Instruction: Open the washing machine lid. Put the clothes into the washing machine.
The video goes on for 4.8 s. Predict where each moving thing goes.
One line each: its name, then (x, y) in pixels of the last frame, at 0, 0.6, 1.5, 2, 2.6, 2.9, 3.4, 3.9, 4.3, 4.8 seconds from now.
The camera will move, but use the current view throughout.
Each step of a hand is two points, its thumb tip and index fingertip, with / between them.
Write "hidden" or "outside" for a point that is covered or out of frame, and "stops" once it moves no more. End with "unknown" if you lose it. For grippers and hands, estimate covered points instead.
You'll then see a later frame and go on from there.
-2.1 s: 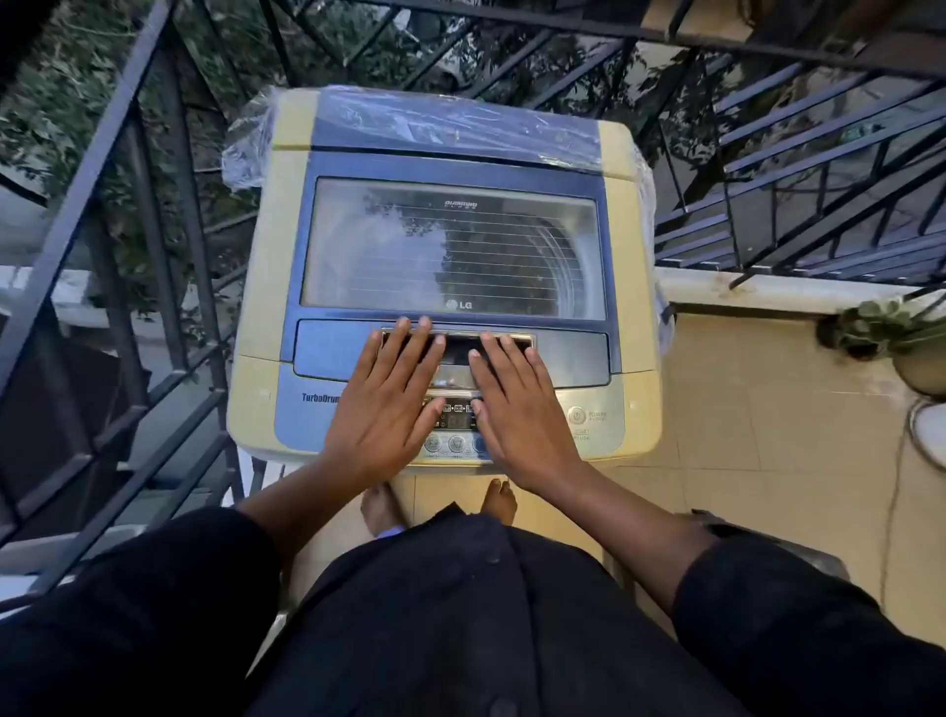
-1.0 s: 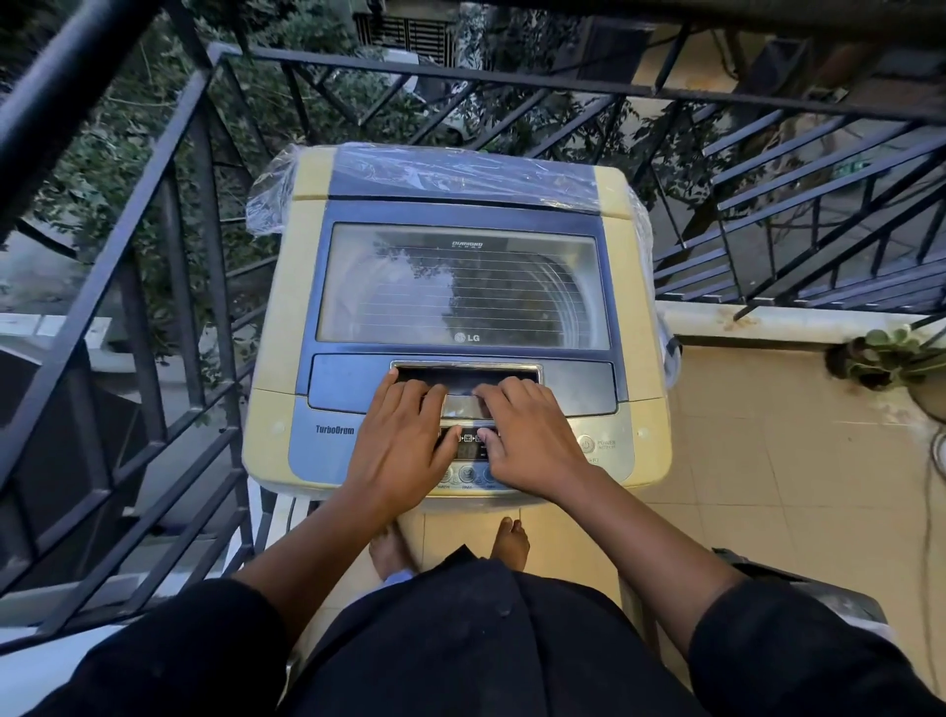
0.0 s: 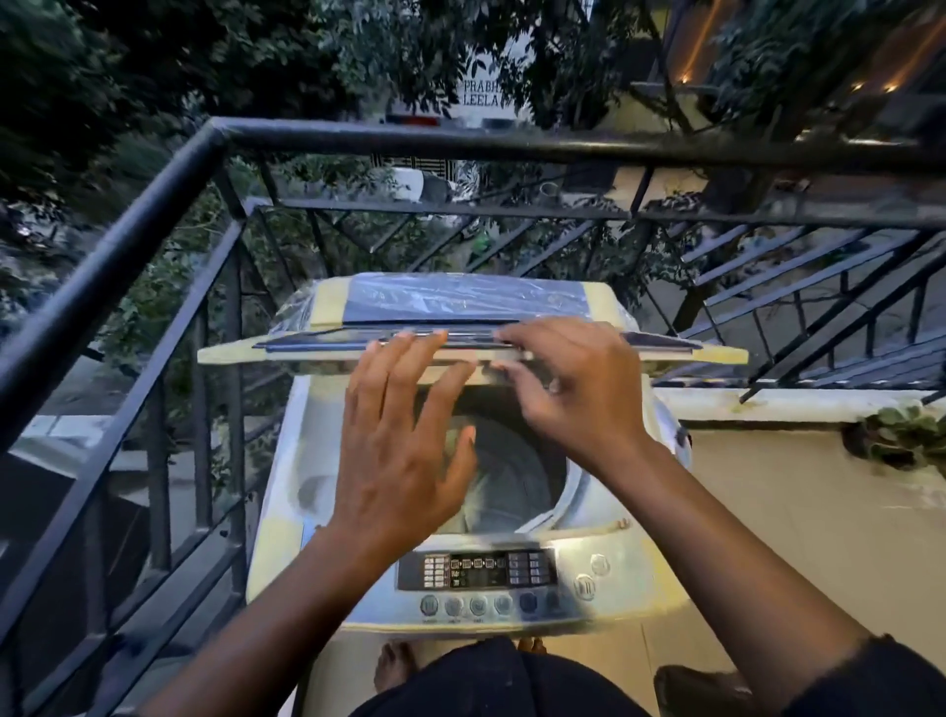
washing machine lid: (473, 344) (474, 274) (468, 247) (467, 249) (467, 243) stops
left hand: (464, 426)/(455, 358) (459, 332)/(449, 223) (470, 251)/(453, 138) (466, 263)/(453, 150) (486, 271)/(455, 160) (490, 320)/(455, 220) (485, 416)/(495, 404) (579, 432)/(597, 424) (688, 398)/(706, 394) (708, 420)/(705, 419)
right hand: (507, 357)/(505, 333) (506, 293)/(509, 227) (486, 224)/(510, 140) (493, 238)/(514, 150) (494, 253)/(514, 169) (500, 289)/(511, 246) (530, 381)/(524, 382) (644, 426)/(633, 426) (737, 415)/(727, 416) (714, 447)/(703, 440)

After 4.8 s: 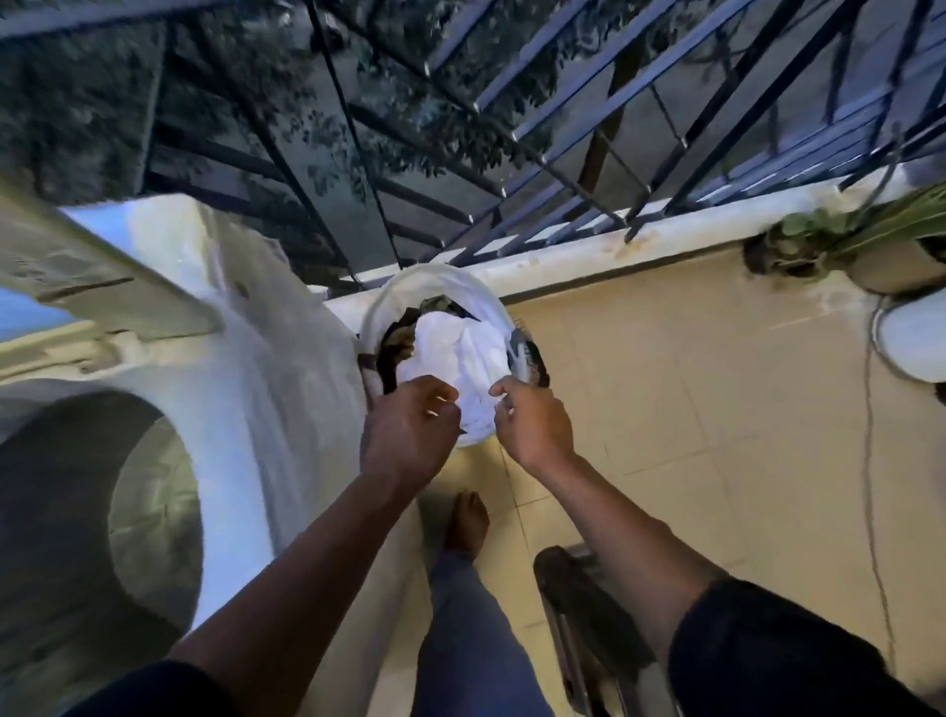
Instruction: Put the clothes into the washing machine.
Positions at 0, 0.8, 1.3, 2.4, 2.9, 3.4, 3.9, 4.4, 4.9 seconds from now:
white garment: (455, 362) (451, 363) (440, 353) (351, 340) (104, 446) (14, 485) (163, 562) (205, 545) (205, 545)
left hand: (452, 405)/(458, 393) (453, 406)/(455, 396) (449, 402)/(434, 363) unknown
right hand: (503, 405)/(492, 394) (497, 377)/(498, 384) (446, 309)/(449, 309) unknown

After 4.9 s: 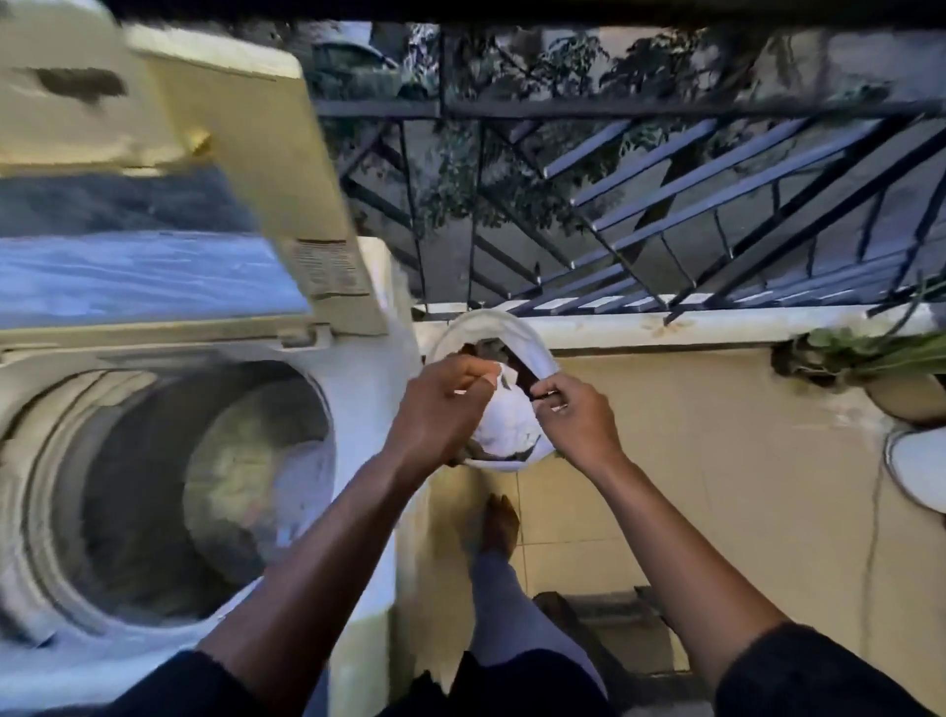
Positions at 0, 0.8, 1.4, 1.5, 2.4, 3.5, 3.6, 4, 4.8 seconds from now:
white garment: (506, 417) (485, 405) (496, 378) (504, 375) (505, 326) (254, 261) (215, 301) (87, 362) (267, 478)
left hand: (489, 377)/(505, 375) (495, 425)/(503, 422) (500, 410)/(505, 403) (508, 396)/(502, 382) (496, 192)/(546, 188) (97, 376)/(97, 386) outside outside outside
right hand: (544, 403)/(530, 395) (525, 440)/(522, 431) (525, 398)/(526, 400) (528, 371)/(529, 376) (582, 360)/(581, 331) unknown

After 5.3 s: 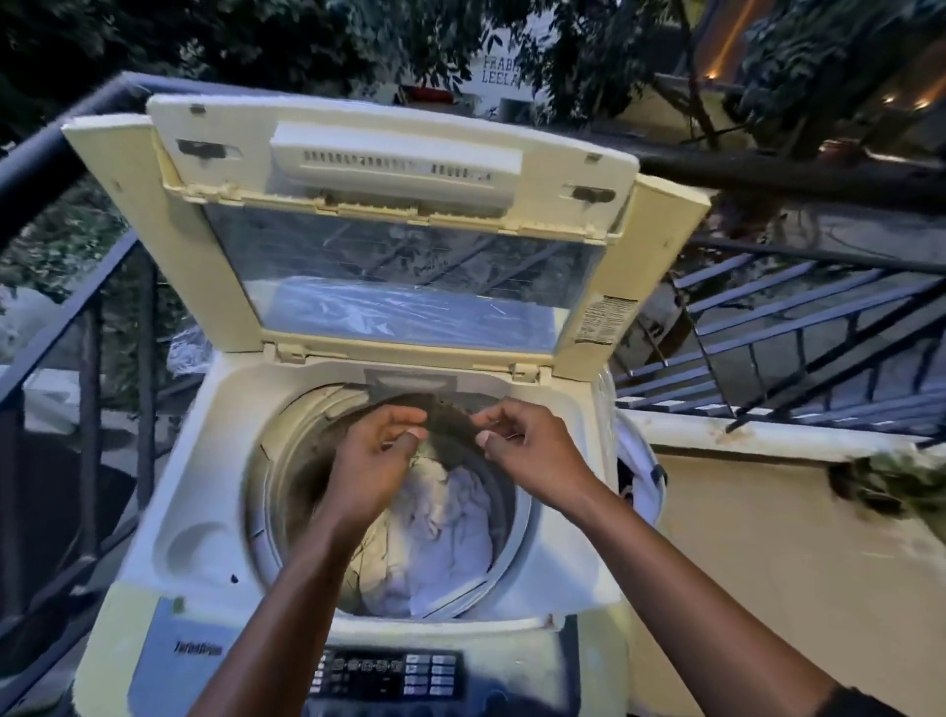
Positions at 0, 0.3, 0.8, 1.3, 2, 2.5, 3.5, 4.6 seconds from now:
olive green patterned garment: (605, 499) (605, 499) (605, 499) (605, 499) (583, 463) (643, 433) (702, 373) (616, 322)
left hand: (413, 436)/(430, 417) (499, 440)/(520, 425) (684, 439)/(702, 432) (635, 481)/(639, 473) (596, 497)/(590, 485) (655, 474)/(642, 442) (724, 320)/(743, 306) (504, 280)/(522, 262)
right hand: (484, 437)/(476, 427) (574, 451)/(566, 448) (721, 448)/(713, 440) (656, 497)/(643, 492) (587, 506)/(600, 510) (679, 463)/(680, 459) (821, 377)/(804, 376) (826, 269)/(794, 220)

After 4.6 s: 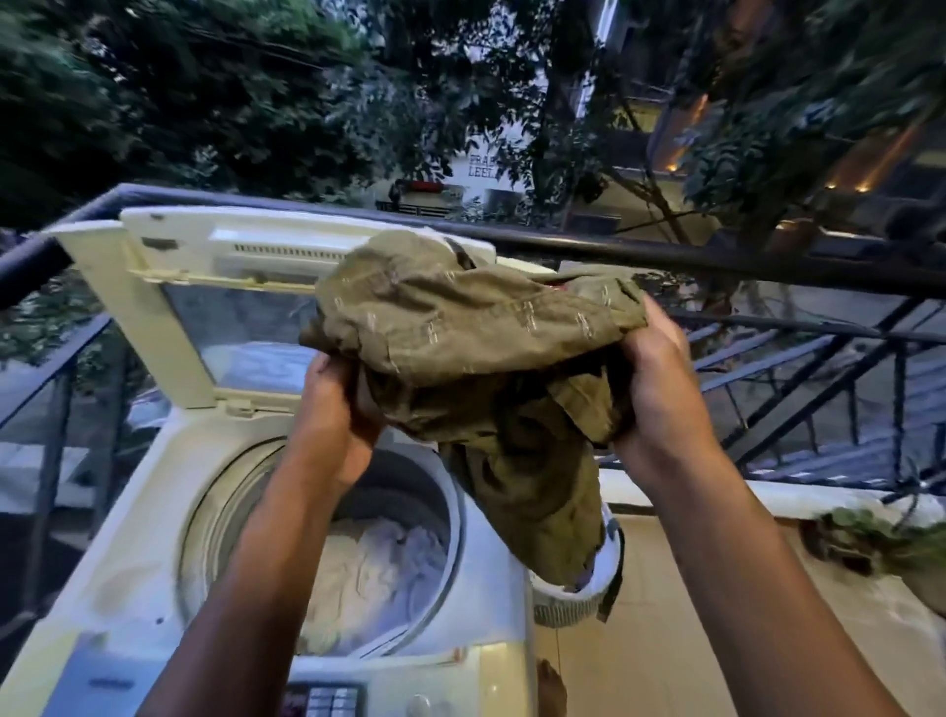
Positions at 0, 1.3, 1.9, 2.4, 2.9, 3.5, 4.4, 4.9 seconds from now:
olive green patterned garment: (495, 370) (357, 574) stops
white garment: (547, 542) (547, 542) (547, 542) (547, 542) (547, 542) (531, 549) (579, 464) (605, 480)
left hand: (371, 333)/(393, 321) (240, 550)/(270, 532) (380, 491)/(396, 484) (564, 459)/(580, 453) (568, 539)/(567, 541) (544, 553)/(547, 544) (587, 479)/(586, 470) (618, 445)/(612, 444)
right hand: (592, 320)/(575, 287) (405, 536)/(384, 514) (473, 485)/(468, 484) (623, 485)/(617, 483) (587, 545)/(581, 541) (563, 552)/(569, 547) (624, 443)/(630, 453) (652, 422)/(657, 429)

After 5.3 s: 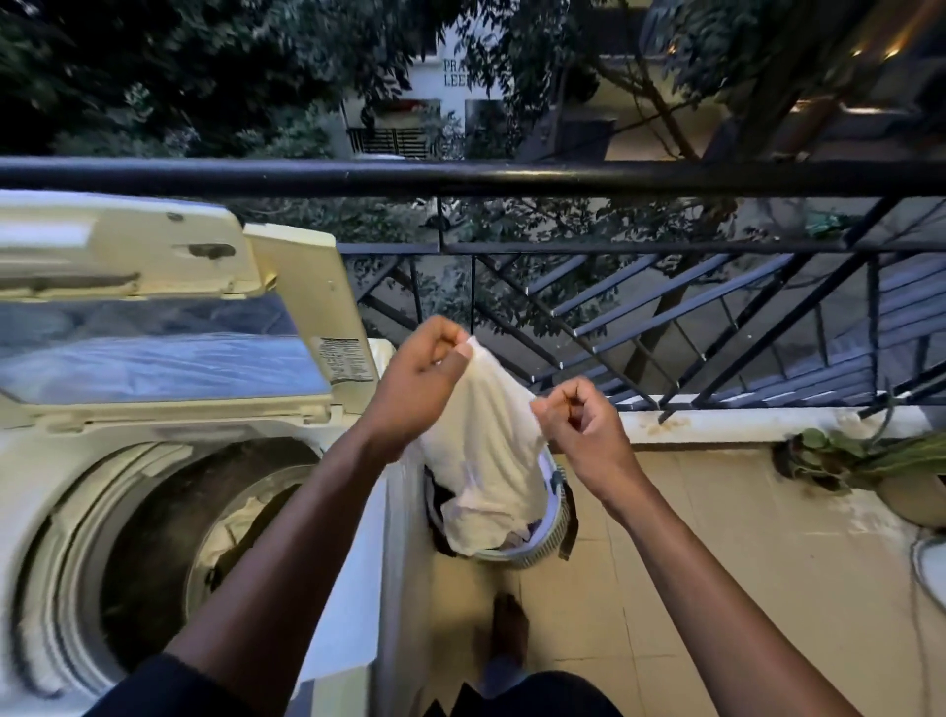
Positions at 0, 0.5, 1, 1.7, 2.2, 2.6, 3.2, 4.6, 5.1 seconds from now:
white garment: (485, 451) (438, 414) (342, 433) (144, 453) (184, 560) (230, 605) (230, 605) hidden hidden
black garment: (456, 484) (456, 484) (456, 484) (456, 484) (456, 484) (456, 484) (456, 484) (463, 474) (490, 435)
left hand: (471, 342)/(471, 353) (289, 265)/(291, 279) (187, 497)/(150, 355) outside (27, 574)/(61, 533) (91, 570)/(118, 543) (389, 467)/(406, 452) (477, 514)/(474, 503) (502, 485)/(484, 475)
right hand: (533, 400)/(548, 410) (522, 430)/(502, 429) (317, 377)/(278, 364) (120, 433)/(145, 417) (145, 548)/(135, 551) (196, 554)/(184, 559) (477, 479)/(469, 470) (473, 489)/(468, 491) (482, 447)/(478, 451)

